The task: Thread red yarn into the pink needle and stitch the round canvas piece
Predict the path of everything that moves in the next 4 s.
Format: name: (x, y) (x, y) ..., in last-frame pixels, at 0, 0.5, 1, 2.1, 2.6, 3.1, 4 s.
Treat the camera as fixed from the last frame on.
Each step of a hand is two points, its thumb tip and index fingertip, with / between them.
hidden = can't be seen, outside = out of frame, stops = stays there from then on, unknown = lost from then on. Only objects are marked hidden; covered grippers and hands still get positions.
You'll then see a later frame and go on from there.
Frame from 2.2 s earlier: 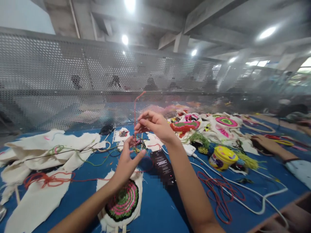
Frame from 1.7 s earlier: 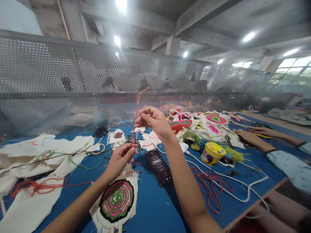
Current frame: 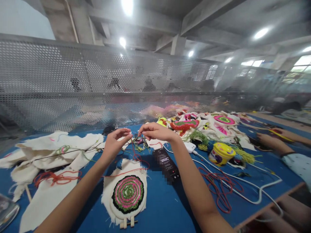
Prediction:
red yarn strand: (136, 155) (133, 153) (137, 163) (135, 163) (91, 184) (89, 191) (71, 198)
pink punch needle: hidden hidden hidden (206, 168) (206, 168) (179, 132) (126, 165)
left hand: (134, 135)/(131, 132) (132, 134)/(133, 135) (127, 145)/(125, 142) (133, 165)/(132, 162) (193, 162)/(195, 161) (170, 139)/(171, 132) (118, 163)/(120, 159)
right hand: (143, 134)/(139, 138) (145, 135)/(141, 138) (159, 145)/(153, 145) (145, 169)/(140, 163) (138, 167)/(137, 160) (144, 163)/(142, 156) (154, 157)/(147, 156)

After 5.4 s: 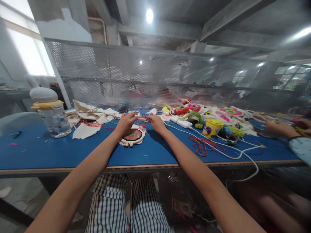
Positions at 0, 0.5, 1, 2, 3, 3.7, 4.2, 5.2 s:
right hand: (149, 120)/(145, 121) (150, 120)/(145, 118) (146, 122)/(148, 122) (149, 119)/(149, 123) (148, 117)/(150, 121) (153, 120)/(150, 122) (152, 123)/(148, 125) (148, 125)/(147, 129)

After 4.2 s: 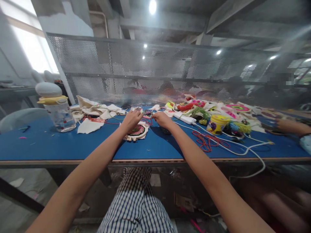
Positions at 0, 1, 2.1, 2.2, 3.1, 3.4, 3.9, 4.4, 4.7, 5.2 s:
left hand: (139, 118)/(141, 117) (140, 116)/(142, 116) (141, 118)/(142, 118) (142, 118)/(142, 118) (143, 119)/(143, 118) (143, 120)/(144, 119) (146, 123)/(148, 122) (136, 110)/(125, 97) (134, 106)/(131, 103) (133, 107)/(132, 108)
right hand: (155, 119)/(150, 120) (151, 120)/(150, 125) (154, 121)/(151, 123) (153, 122)/(150, 124) (151, 124)/(150, 125) (150, 124)/(149, 125) (148, 124)/(147, 122) (153, 119)/(153, 121) stops

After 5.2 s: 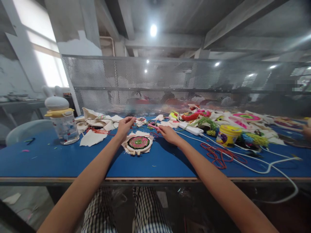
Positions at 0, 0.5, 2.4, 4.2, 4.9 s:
red yarn strand: (105, 133) (99, 131) (122, 132) hidden (160, 138)
pink punch needle: (153, 126) (164, 123) (170, 116) (117, 111) (136, 114)
left hand: (138, 118)/(136, 119) (114, 113)/(115, 115) (120, 117)/(114, 112) (119, 115)/(119, 118) (130, 118)/(135, 123)
right hand: (158, 130)/(157, 133) (167, 127)/(169, 128) (174, 121)/(171, 118) unknown

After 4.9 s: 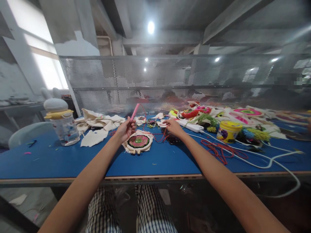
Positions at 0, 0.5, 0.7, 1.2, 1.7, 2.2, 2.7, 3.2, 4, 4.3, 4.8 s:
red yarn strand: (159, 136) (159, 134) (159, 133) (159, 132) (159, 130) (161, 133) (121, 132) (120, 132) (122, 132) stops
pink punch needle: (135, 113) (123, 118) (137, 119) (152, 132) (152, 132) (152, 131) (151, 130) (148, 134) (150, 141) stops
left hand: (129, 117)/(134, 122) (128, 120)/(130, 119) (139, 124)/(142, 123) (151, 136)/(156, 138) (152, 136)/(155, 140) (152, 135)/(154, 137) (153, 129)/(150, 136) (149, 123)/(150, 121) (154, 124)/(153, 129) (156, 124)/(153, 131) (157, 124)/(156, 123)

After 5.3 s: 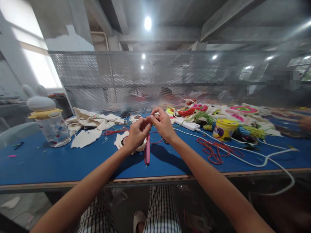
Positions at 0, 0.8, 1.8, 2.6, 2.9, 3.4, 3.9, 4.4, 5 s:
pink punch needle: (148, 149) (145, 140) (148, 138) (146, 132) (146, 131) (148, 131) (149, 137) (148, 146) (150, 147)
left hand: (152, 123)/(151, 125) (140, 118)/(138, 120) (141, 123)/(139, 126) (140, 122)/(139, 125) (141, 122)/(139, 125) (140, 123)/(139, 125) (140, 122)/(140, 125) (147, 128)/(144, 130) (148, 129)/(147, 131)
right hand: (148, 114)/(152, 115) (142, 133)/(143, 134) (142, 132)/(147, 132) (145, 129)/(150, 132) (146, 129)/(150, 131) (147, 129)/(151, 131) (143, 133)/(148, 133) (144, 130)/(146, 123) (148, 128)/(148, 126)

